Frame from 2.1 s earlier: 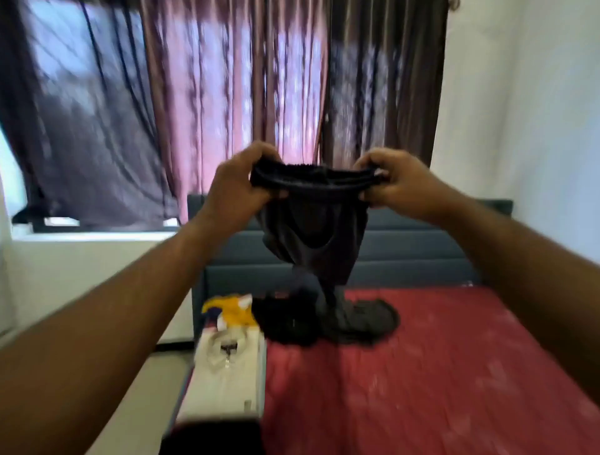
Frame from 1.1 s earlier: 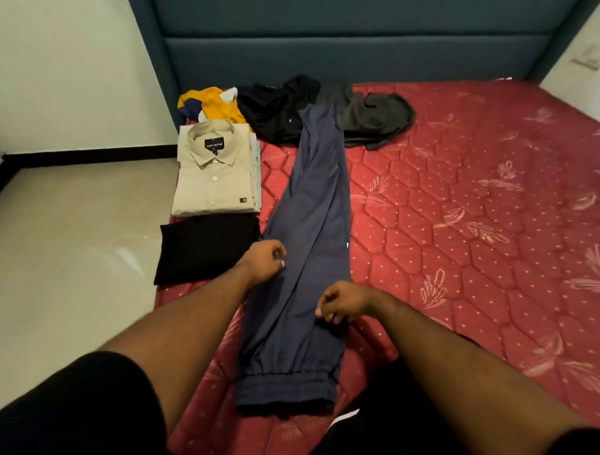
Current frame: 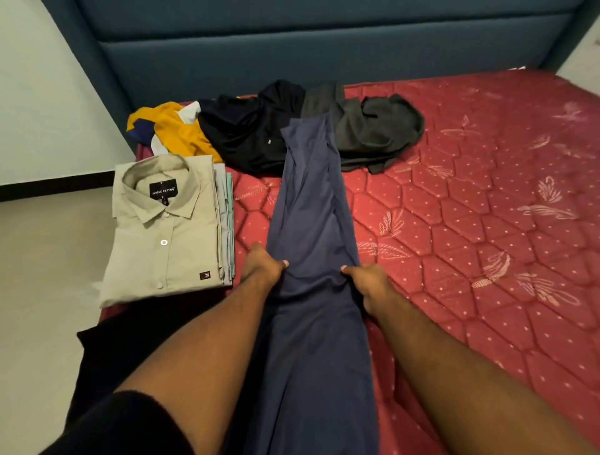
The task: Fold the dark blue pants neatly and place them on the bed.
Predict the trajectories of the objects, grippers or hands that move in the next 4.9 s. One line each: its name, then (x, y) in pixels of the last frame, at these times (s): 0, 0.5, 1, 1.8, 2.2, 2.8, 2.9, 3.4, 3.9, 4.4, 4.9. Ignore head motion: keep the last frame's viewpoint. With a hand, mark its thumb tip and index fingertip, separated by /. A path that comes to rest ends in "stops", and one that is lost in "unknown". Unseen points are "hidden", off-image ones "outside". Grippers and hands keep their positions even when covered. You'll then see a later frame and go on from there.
dark blue pants: (312, 291) (312, 345) outside outside outside outside outside hidden hidden (305, 85) (351, 222)
left hand: (287, 260)/(268, 257) (277, 304)/(252, 304) outside outside outside (149, 298)/(177, 311) (98, 187)/(138, 200) unknown
right hand: (339, 270)/(343, 272) (365, 283)/(357, 286) outside outside outside (422, 415)/(406, 376) (482, 312)/(465, 296) unknown

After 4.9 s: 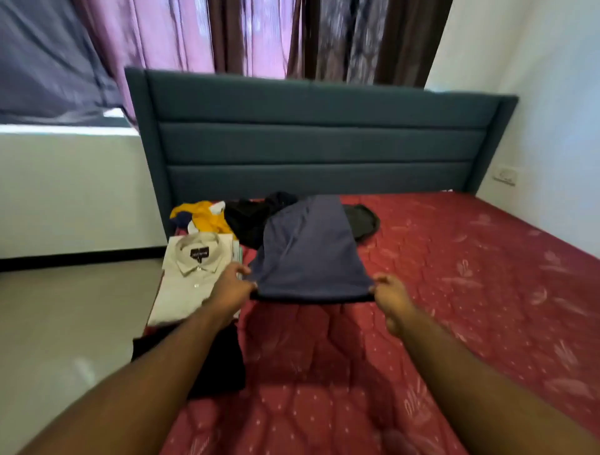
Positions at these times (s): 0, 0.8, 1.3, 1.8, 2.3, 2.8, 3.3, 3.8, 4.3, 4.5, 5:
dark blue pants: (309, 255) (305, 366) (322, 350) (327, 327) (320, 331) (323, 362) outside outside hidden outside (308, 381)
left hand: (254, 287)/(251, 276) (259, 432)/(249, 426) (320, 305)/(316, 300) (321, 275)/(318, 275) (315, 283)/(311, 283) (297, 316)/(297, 291) (273, 370)/(274, 322) (281, 243)/(286, 238) (275, 395)/(268, 286) (322, 440)/(315, 300) (280, 253)/(269, 229)
right hand: (371, 294)/(368, 280) (354, 411)/(360, 410) (349, 328)/(351, 326) (345, 294)/(350, 293) (336, 298)/(336, 291) (341, 331)/(345, 306) (350, 377)/(328, 377) outside/(287, 366) (514, 426)/(557, 310) outside/(505, 343) (336, 253)/(343, 228)

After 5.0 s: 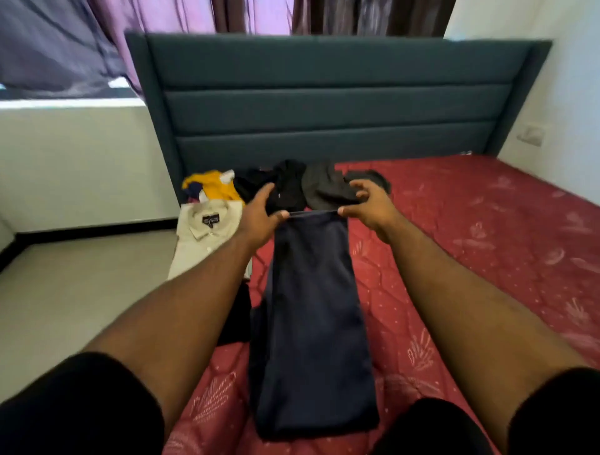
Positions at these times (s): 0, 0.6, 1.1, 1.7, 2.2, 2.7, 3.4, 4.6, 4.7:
dark blue pants: (312, 328) (307, 326) (306, 323) (309, 368) (309, 332) (312, 334) (310, 332) (388, 303) (435, 309)
left hand: (285, 214)/(274, 191) (289, 429)/(284, 391) outside/(273, 422) (258, 360)/(275, 351) (272, 277)/(279, 259) (300, 307)/(289, 284) (304, 400)/(300, 362) (357, 291)/(365, 288) (398, 291)/(408, 292)
right hand: (339, 213)/(346, 188) (348, 375)/(353, 356) (350, 395)/(345, 387) (360, 343)/(350, 347) (344, 272)/(337, 265) (326, 293)/(336, 280) (355, 351)/(364, 354) (453, 278)/(465, 276) (511, 270)/(525, 269)

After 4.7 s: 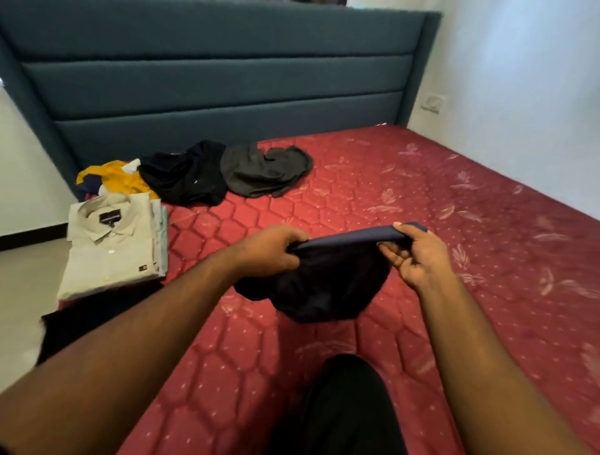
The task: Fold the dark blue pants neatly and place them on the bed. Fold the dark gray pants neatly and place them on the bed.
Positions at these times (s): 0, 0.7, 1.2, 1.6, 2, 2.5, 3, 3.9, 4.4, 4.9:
dark blue pants: (328, 274) (426, 304) stops
dark gray pants: (264, 169) (264, 169) (264, 169) (264, 169) (264, 169) (267, 177) (266, 259) (242, 361) (215, 389) (226, 380)
left hand: (291, 263)/(304, 262) (413, 317)/(412, 287) (386, 316)/(382, 285) (288, 264)/(281, 236) (249, 221)/(236, 208) (248, 223)/(229, 205) (222, 332)/(223, 324) (199, 369)/(211, 342) (153, 382)/(153, 358) (203, 314)/(195, 319)
right hand: (393, 228)/(403, 225) (410, 294)/(414, 295) (405, 295)/(414, 274) (293, 262)/(299, 247) (258, 215)/(257, 199) (261, 209)/(258, 207) (236, 357)/(244, 347) (216, 384)/(232, 375) (235, 319)/(244, 316) (222, 302)/(240, 288)

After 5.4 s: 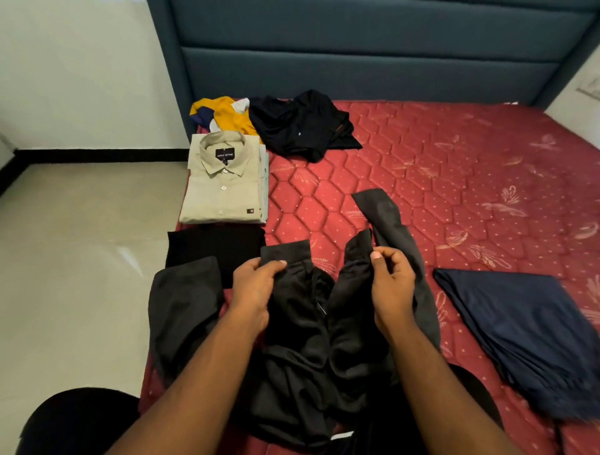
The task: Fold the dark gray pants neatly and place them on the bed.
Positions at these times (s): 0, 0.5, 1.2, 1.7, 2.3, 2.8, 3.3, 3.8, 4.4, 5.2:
dark gray pants: (309, 347) (307, 358) (287, 343) (230, 137) (311, 15) outside (452, 121) outside (341, 261) (322, 315)
left hand: (287, 263)/(284, 259) (303, 265)/(301, 269) (260, 232)/(269, 228) outside unknown
right hand: (374, 254)/(372, 251) (327, 279)/(320, 277) (347, 310)/(332, 298) outside unknown

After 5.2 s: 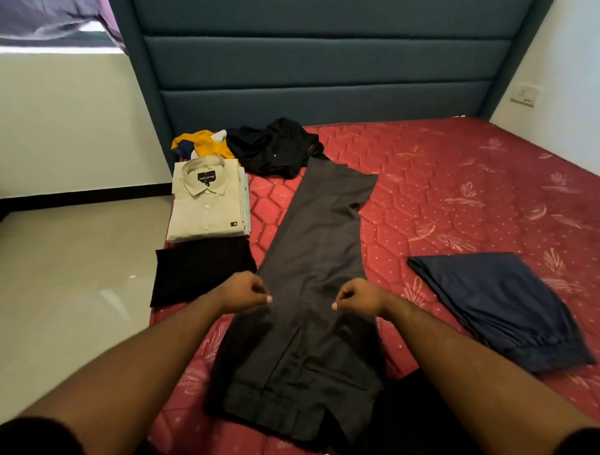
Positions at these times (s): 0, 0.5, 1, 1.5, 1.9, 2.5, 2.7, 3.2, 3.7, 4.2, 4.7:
dark gray pants: (307, 305) (319, 255) (316, 249) (318, 246) (329, 129) (329, 119) (325, 161) (325, 116) (313, 179) (312, 247) (315, 266)
left hand: (268, 301)/(264, 300) (299, 214)/(295, 218) (292, 219)/(284, 222) (282, 187)/(280, 177) outside outside outside outside (260, 226)/(261, 219) (270, 320)/(273, 297) (275, 339)/(280, 329)
right hand: (332, 309)/(338, 311) (360, 232)/(358, 225) (338, 226)/(339, 229) (359, 189)/(367, 174) outside outside outside outside (371, 235)/(364, 223) (368, 309)/(355, 302) (384, 328)/(380, 327)

